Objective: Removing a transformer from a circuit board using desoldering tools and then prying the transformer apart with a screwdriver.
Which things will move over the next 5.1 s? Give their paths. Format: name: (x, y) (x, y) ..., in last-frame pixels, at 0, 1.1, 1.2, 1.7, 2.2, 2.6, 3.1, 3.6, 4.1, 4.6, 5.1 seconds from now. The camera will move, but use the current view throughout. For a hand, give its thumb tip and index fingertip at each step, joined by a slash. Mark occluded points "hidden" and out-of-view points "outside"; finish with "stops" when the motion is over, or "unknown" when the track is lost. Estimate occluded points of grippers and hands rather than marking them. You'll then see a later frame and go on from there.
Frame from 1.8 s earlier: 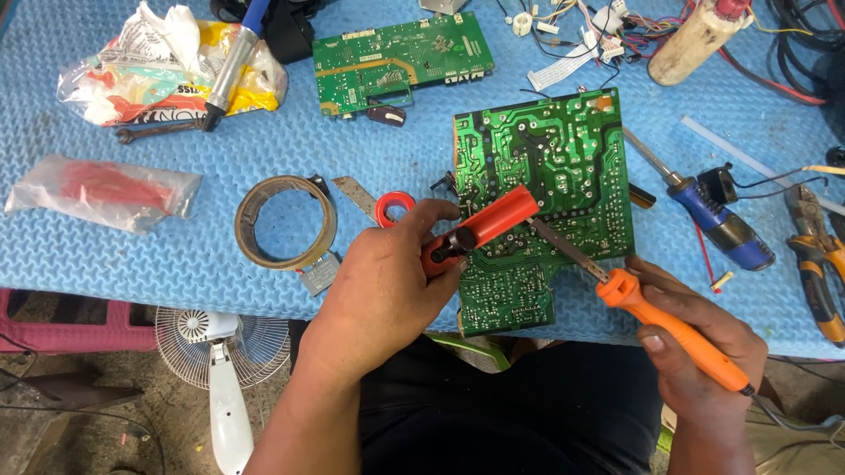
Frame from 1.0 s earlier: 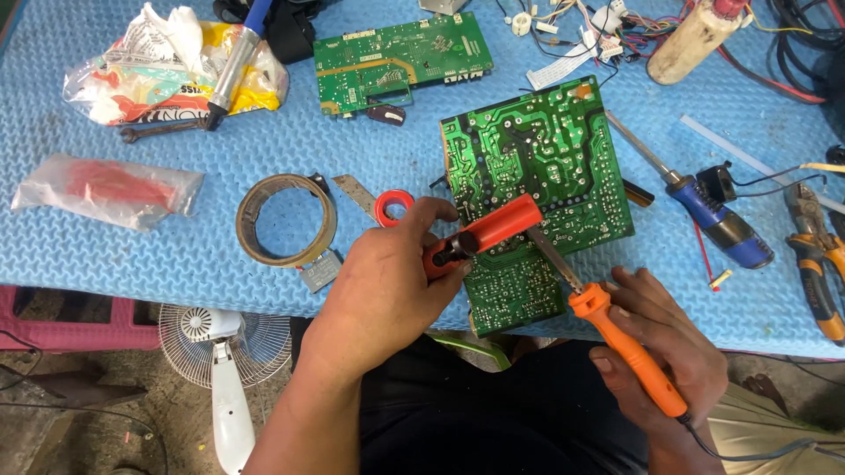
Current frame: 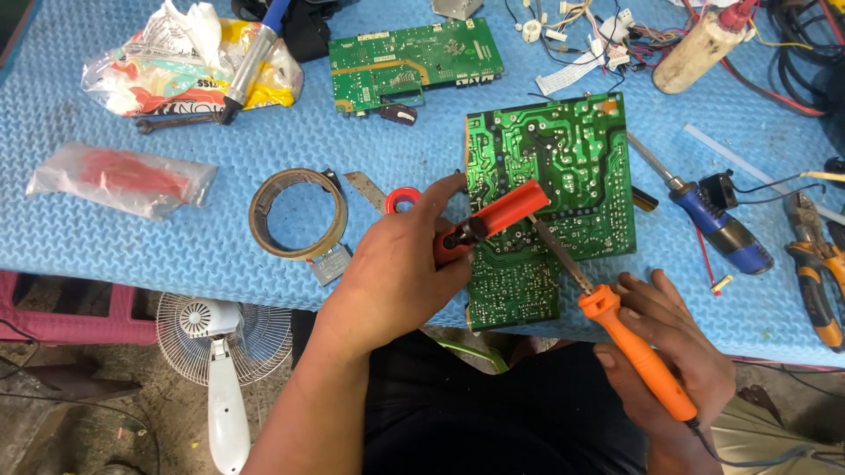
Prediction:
large green and brown circuit board: (545, 207) (550, 219) stops
red desoldering pump: (459, 239) (459, 209) (460, 210) (463, 210) (463, 211) (462, 210) (360, 147) (345, 146) (392, 159) (370, 158) (426, 164)
orange soldering iron: (613, 318) (665, 291) (660, 290) (650, 291) (653, 284) (650, 287) stops
left hand: (455, 260)/(463, 184) (452, 237)/(480, 165) (449, 238)/(483, 165) (448, 239)/(479, 163) (450, 240)/(480, 163) (447, 240)/(476, 164) (397, 173)/(395, 118) (329, 141)/(354, 99) (410, 171)/(409, 121) (376, 180)/(377, 118) (431, 187)/(442, 130)
right hand: (597, 347)/(621, 313) (679, 320)/(686, 275) (675, 316)/(684, 274) (662, 322)/(670, 279) (663, 318)/(664, 276) (660, 321)/(666, 277) (654, 318)/(663, 279) stops

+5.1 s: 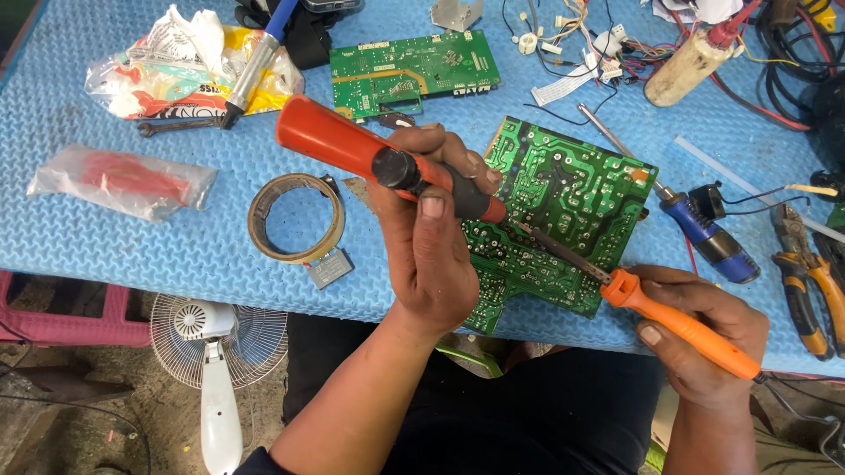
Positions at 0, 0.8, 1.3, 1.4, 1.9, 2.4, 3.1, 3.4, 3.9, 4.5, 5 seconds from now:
red desoldering pump: (422, 175) (471, 201) (534, 269) (522, 263) (356, 158) (452, 237) (457, 244) (457, 245) (458, 243) (388, 179) (277, 212)
orange soldering iron: (635, 296) (633, 295) (634, 296) (635, 294) (637, 295) (671, 298) (637, 310) (632, 310) stops
left hand: (428, 198)/(439, 143) (490, 226)/(500, 179) (557, 300)/(558, 225) (527, 319)/(550, 223) (423, 172)/(394, 124) (466, 275)/(461, 229) (482, 287)/(463, 237) (482, 285)/(463, 238) (482, 287)/(464, 238) (396, 204)/(401, 182) (233, 213)/(324, 261)
right hand: (642, 328)/(653, 290) (640, 325)/(653, 290) (640, 326)/(650, 291) (639, 326)/(651, 292) (641, 325)/(655, 290) (694, 325)/(702, 282) (649, 339)/(655, 301) (645, 339)/(651, 302) (633, 341)/(647, 312) stops

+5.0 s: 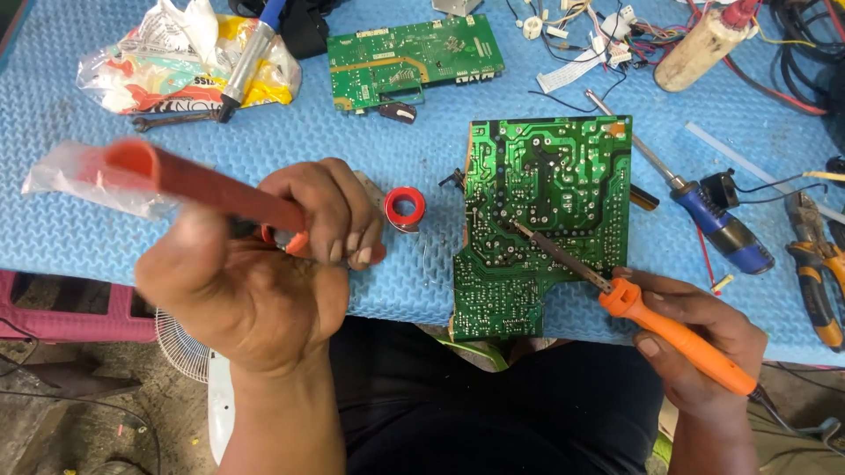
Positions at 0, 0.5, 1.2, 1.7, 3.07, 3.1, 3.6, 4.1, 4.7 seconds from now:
red desoldering pump: (264, 211) (280, 175) (359, 151) (426, 175) (412, 162) (369, 155) (457, 223) (456, 217) (449, 201)
orange soldering iron: (634, 306) (635, 306) (634, 306) (632, 307) (633, 306) (633, 307) (638, 307) (709, 294) outside
left hand: (214, 213)/(317, 261) (194, 144)/(292, 162) (368, 157)/(376, 119) (447, 191)/(456, 149) (473, 190)/(469, 150) (437, 185)/(424, 132) (476, 254)/(468, 216) (476, 250)/(467, 220) (475, 238)/(455, 240)
right hand: (641, 337)/(655, 302) (642, 336)/(655, 304) (640, 338)/(654, 302) (641, 340)/(651, 303) (640, 340)/(653, 305) (640, 339)/(654, 304) (651, 337)/(658, 299) (731, 330)/(733, 286) outside

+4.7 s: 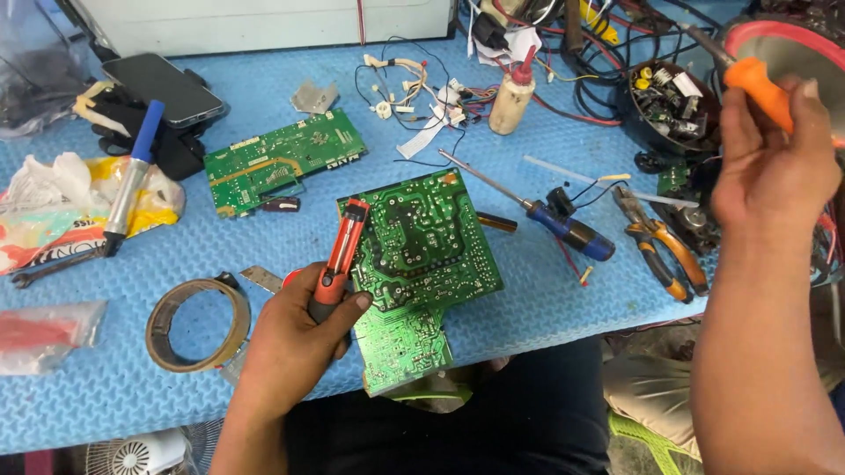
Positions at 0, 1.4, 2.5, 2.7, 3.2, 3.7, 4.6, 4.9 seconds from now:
large green and brown circuit board: (416, 273) (414, 276) (486, 257) (506, 255) (462, 275) (435, 276) (428, 277) (428, 278)
red desoldering pump: (334, 273) (337, 270) (319, 213) (323, 198) (298, 224) stops
orange soldering iron: (755, 84) (655, 106) stops
small black and yellow screwdriver: (488, 219) (488, 219) (488, 219) (488, 219) (488, 219) (488, 219) (504, 323) (489, 324)
left hand: (364, 299)/(347, 306) (370, 296)/(355, 292) (334, 239)/(313, 196) (330, 224)/(317, 196) (439, 303)/(404, 240) (421, 298)/(412, 242) (448, 261)/(414, 274) (449, 263)/(420, 267)
right hand: (805, 90)/(780, 84) (455, 343)/(419, 299) (519, 277)/(528, 246) (548, 276)/(545, 286) (486, 309)/(486, 265) (552, 269)/(550, 262) (528, 348)/(513, 306) (514, 348)/(493, 301)

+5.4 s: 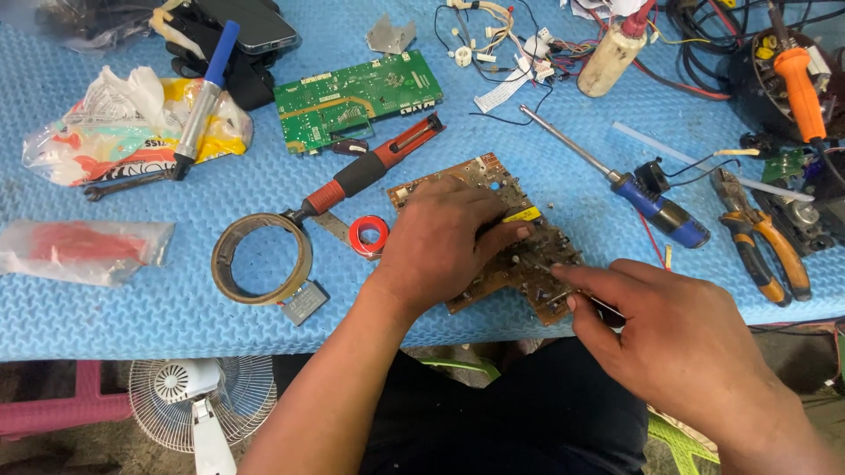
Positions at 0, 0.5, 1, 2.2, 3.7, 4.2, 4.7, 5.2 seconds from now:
small black and yellow screwdriver: (581, 293) (541, 277) (553, 287) (562, 283) (576, 261) (582, 272) (550, 269) (574, 256)
left hand: (527, 229)/(491, 231) (527, 233)/(495, 233) (526, 233)/(498, 230) (524, 230)/(500, 228) (521, 224)/(489, 235) (524, 226)/(498, 232) (534, 234)/(526, 202) (529, 233)/(518, 209)
right hand: (576, 304)/(558, 266) (563, 320)/(552, 281) (566, 317)/(546, 274) (571, 307)/(546, 266) (573, 274)/(546, 250) (587, 305)/(564, 260) (562, 317)/(549, 271) (572, 282)/(550, 254)

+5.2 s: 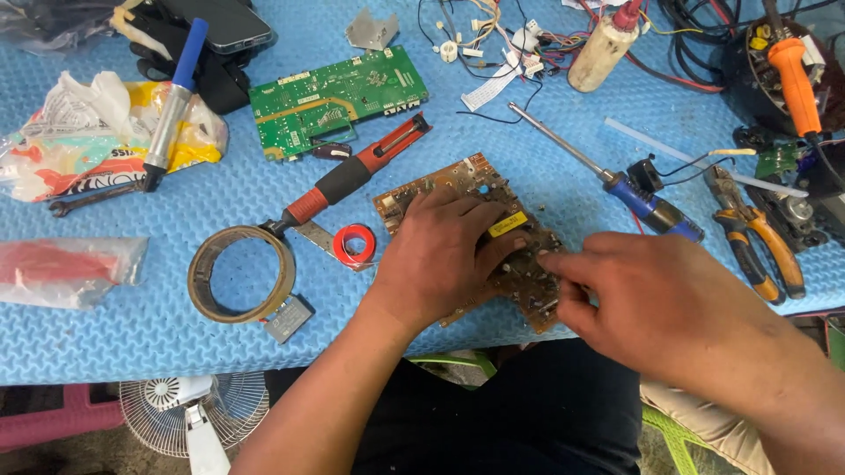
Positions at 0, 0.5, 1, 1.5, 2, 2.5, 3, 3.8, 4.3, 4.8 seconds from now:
small black and yellow screwdriver: (570, 281) (580, 297) (571, 299) (567, 301) (556, 303) (562, 266) (541, 292) (557, 285) (581, 281) (561, 302)
right hand: (567, 291)/(544, 260) (592, 329)/(566, 268) (577, 319)/(550, 274) (567, 313)/(545, 272) (559, 325)/(540, 276) (556, 277)/(532, 257) (553, 334)/(539, 285) (556, 302)/(536, 262) (571, 289)/(544, 254) (559, 322)/(543, 274)

